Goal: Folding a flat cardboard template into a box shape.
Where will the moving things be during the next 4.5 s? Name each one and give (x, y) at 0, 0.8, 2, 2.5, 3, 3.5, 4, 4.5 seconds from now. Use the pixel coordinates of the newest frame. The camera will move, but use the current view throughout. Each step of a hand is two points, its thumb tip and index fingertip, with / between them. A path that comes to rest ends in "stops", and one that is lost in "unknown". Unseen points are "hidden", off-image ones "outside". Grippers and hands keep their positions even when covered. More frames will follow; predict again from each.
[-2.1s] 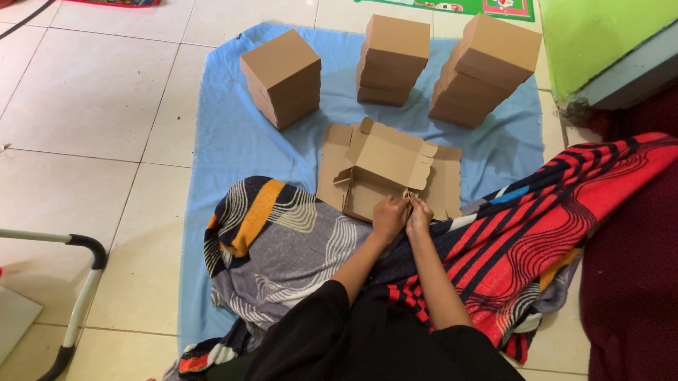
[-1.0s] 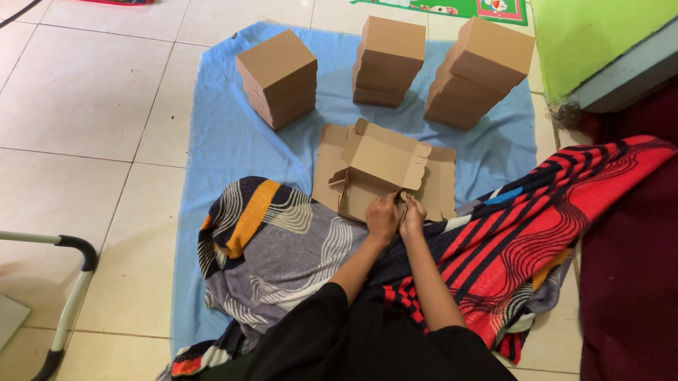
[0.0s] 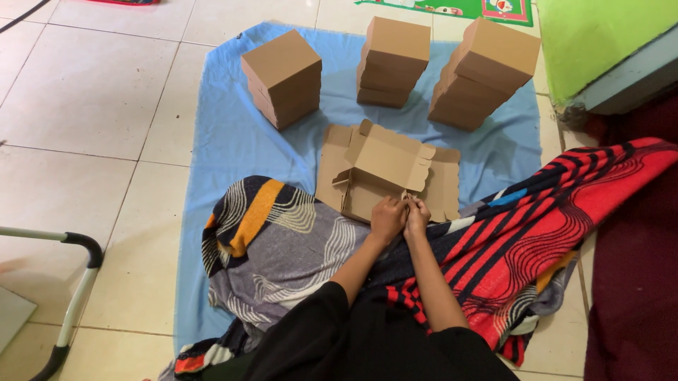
brown cardboard box template: (382, 176) (381, 176) (383, 177) (390, 179) (390, 177) (392, 180) stops
left hand: (402, 203)/(401, 200) (401, 202)/(399, 200) (398, 196)/(394, 195) (360, 195)/(352, 192) (355, 189)/(351, 182) (357, 201)/(359, 188) (359, 202)/(363, 192) (359, 202)/(361, 197)
right hand: (409, 198)/(410, 199) (413, 195)/(414, 197) (406, 196)/(411, 196) (416, 197)/(417, 193) (418, 196)/(420, 191) (390, 191)/(390, 178) (356, 175)/(358, 162) (358, 182)/(362, 182)

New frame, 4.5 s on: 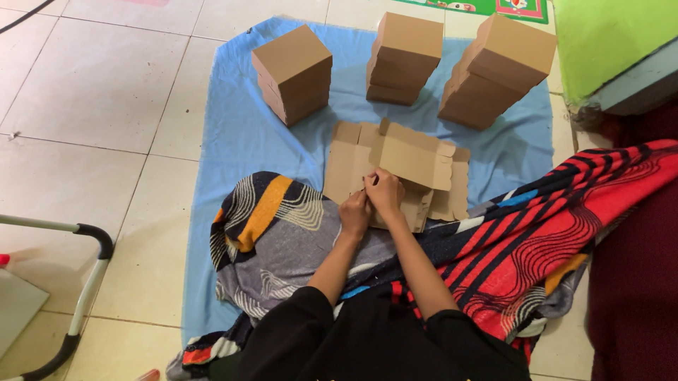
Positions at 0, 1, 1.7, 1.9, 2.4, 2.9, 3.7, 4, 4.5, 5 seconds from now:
left hand: (367, 198)/(368, 192) (360, 191)/(361, 185) (357, 187)/(360, 189) (360, 189)/(361, 189) (364, 188)/(364, 187) (366, 189)/(365, 187) (367, 187)/(364, 188) (369, 188)/(366, 189) stops
right hand: (366, 177)/(370, 178) (373, 173)/(375, 169) (376, 192)/(373, 184) stops

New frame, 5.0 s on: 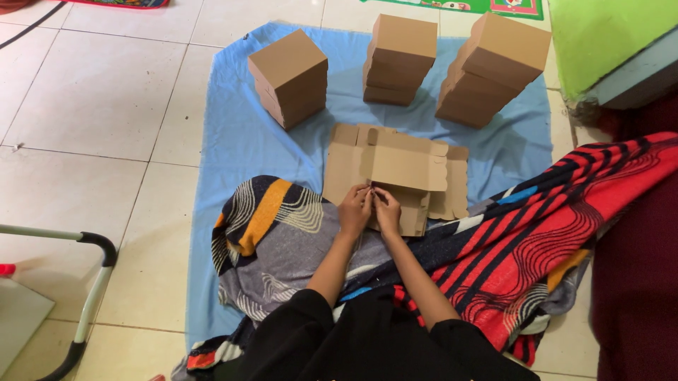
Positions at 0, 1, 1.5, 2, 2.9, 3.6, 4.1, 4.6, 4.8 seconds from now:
brown cardboard box template: (402, 183) (386, 179) (378, 177) (370, 172) (375, 163) (379, 166) (385, 178) stops
red, navy and grey patterned blanket: (413, 258) (412, 269) (398, 266) (377, 261) (389, 257) (386, 259) (391, 249) stops
left hand: (371, 192)/(370, 189) (352, 197)/(355, 181) (348, 194)/(350, 180) (342, 192)/(344, 178) (347, 188)/(345, 172) (350, 187)/(352, 174) (355, 193)/(358, 180) (353, 190)/(355, 177) (352, 189)/(354, 175)
right hand: (373, 193)/(374, 187) (526, 230)/(562, 263) unknown

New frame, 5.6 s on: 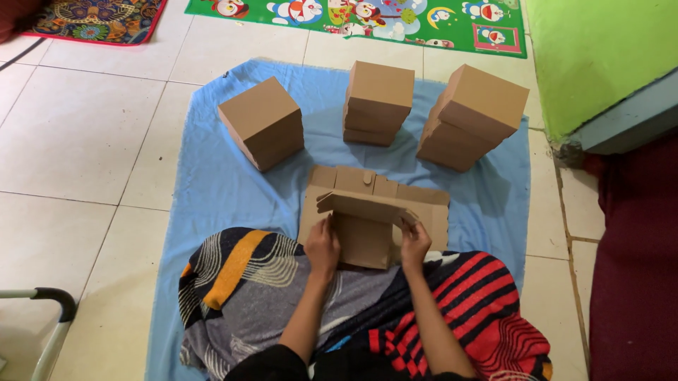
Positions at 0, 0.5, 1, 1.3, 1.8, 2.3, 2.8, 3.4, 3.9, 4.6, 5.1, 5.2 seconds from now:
brown cardboard box template: (364, 226) (355, 232) stops
left hand: (330, 230)/(330, 215) (389, 238)/(379, 233) (384, 239)/(382, 243) (380, 240)/(378, 242) (381, 242)/(384, 240) (381, 242)/(386, 239) (382, 243)/(387, 241) (378, 241)/(384, 238) (380, 241)/(386, 241) (384, 244)/(387, 239) stops
right hand: (404, 223)/(405, 217) (395, 232)/(386, 215) (396, 227)/(387, 219) (400, 229)/(396, 227) (392, 234)/(391, 233) (393, 239)/(390, 239) (393, 240)/(391, 237) (394, 238)/(392, 235) (393, 240)/(392, 237) (392, 240)/(393, 242) (387, 241)/(391, 242) (385, 241)/(392, 238)

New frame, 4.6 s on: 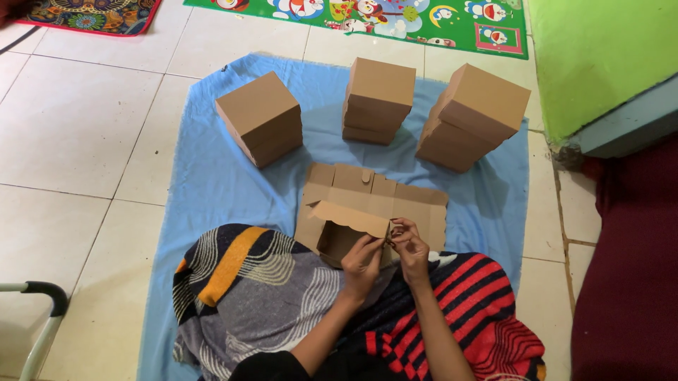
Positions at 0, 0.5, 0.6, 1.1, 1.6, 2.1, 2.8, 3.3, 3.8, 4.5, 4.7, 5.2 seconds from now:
brown cardboard box template: (351, 233) (351, 233) (351, 232) (358, 233) stops
left hand: (382, 243)/(385, 239) (381, 246)/(387, 239) (381, 248)/(386, 239) (340, 233)/(329, 224) (317, 222)/(323, 211) (318, 218)/(323, 212) (326, 221)/(334, 215) (330, 224)/(335, 222) (328, 222)/(333, 220) (327, 228)/(330, 225) stops
right hand: (390, 240)/(391, 242) (386, 240)/(390, 241) (384, 241)/(391, 237) (394, 233)/(397, 218) (403, 227)/(403, 215) (336, 252)/(339, 243) (342, 225)/(340, 226) (344, 227)/(342, 226) (343, 229)/(336, 224) (336, 230)/(336, 230) stops

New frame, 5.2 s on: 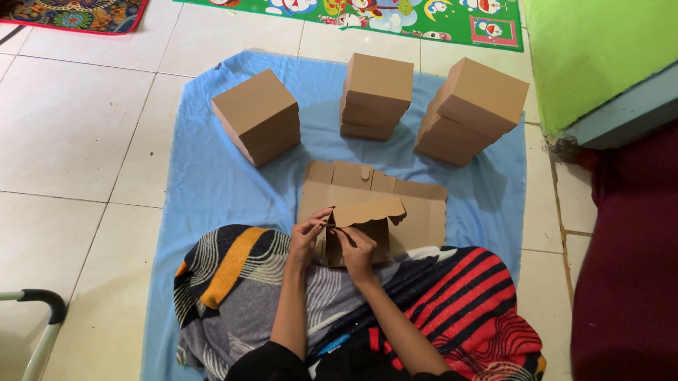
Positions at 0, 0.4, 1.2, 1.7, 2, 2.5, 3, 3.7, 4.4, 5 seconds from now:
brown cardboard box template: (361, 228) (361, 227) (361, 226) (361, 226) (359, 226) (362, 230) (359, 227) (360, 213) stops
left hand: (324, 223)/(327, 225) (325, 224)/(328, 226) (326, 223)/(328, 225) (327, 224)/(325, 222) (329, 224)/(324, 220) (338, 229)/(327, 204) (329, 225)/(328, 205) (325, 216)/(326, 198) (330, 230)/(335, 208) (347, 229)/(328, 208)
right hand: (333, 229)/(333, 229) (332, 229)/(333, 226) (330, 229)/(336, 227) (325, 232)/(333, 220) (331, 242)/(343, 216) (353, 238)/(341, 233) (392, 223)/(384, 205) (398, 219)/(388, 199) (390, 219)/(394, 214) (387, 221)/(393, 220)

